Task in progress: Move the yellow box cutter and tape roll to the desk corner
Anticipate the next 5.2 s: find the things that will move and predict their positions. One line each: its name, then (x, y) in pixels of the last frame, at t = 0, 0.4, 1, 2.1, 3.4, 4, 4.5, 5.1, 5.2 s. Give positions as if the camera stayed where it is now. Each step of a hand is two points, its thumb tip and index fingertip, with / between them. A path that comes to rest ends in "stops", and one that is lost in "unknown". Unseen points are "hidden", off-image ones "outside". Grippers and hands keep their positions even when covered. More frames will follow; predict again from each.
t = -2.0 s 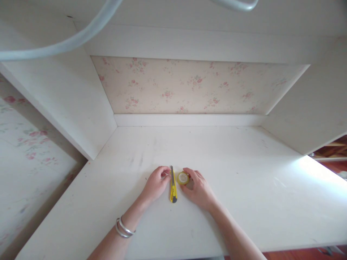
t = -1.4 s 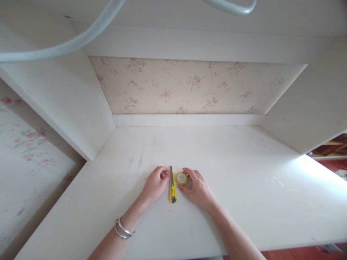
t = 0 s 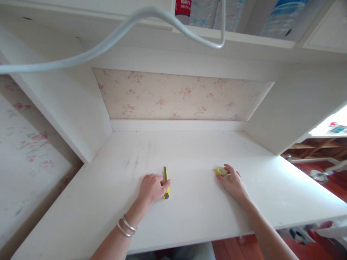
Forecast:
yellow box cutter: (165, 183) (182, 182) (216, 176) (211, 173) stops
left hand: (169, 179)/(163, 188) (184, 180)/(178, 184) (222, 175)/(209, 178) (164, 167)/(160, 175) (164, 163)/(161, 174) stops
right hand: (218, 174)/(223, 165) (237, 168)/(237, 165) (239, 167)/(236, 165) (164, 162)/(166, 174) stops

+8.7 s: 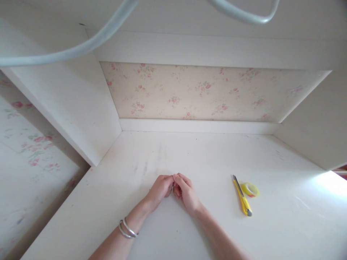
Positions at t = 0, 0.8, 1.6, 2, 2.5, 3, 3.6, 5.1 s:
yellow box cutter: (242, 196) (242, 196) (242, 196) (242, 196) (203, 184) (168, 166) (160, 163) hidden
yellow tape roll: (251, 189) (251, 189) (251, 189) (251, 189) (214, 184) (175, 172) (162, 174) hidden
left hand: (176, 177)/(175, 192) (176, 177)/(175, 192) (179, 176)/(171, 187) (184, 184)/(172, 191) (187, 196)/(187, 187) (169, 184)/(175, 172) (163, 177)/(166, 167) unknown
right hand: (175, 175)/(177, 188) (175, 175)/(177, 187) (192, 196)/(191, 187) (264, 197)/(261, 179) (212, 186)/(211, 175) (175, 179)/(177, 163) (180, 181)/(178, 164) (179, 174)/(177, 167)

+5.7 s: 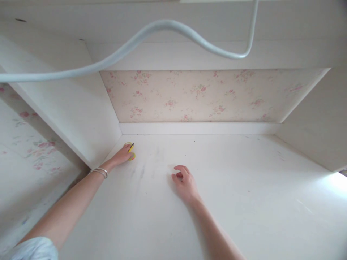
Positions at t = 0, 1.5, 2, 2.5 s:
left hand: (132, 155)/(135, 148) (182, 191)/(186, 189) (182, 195)/(188, 191) (181, 192)/(187, 192)

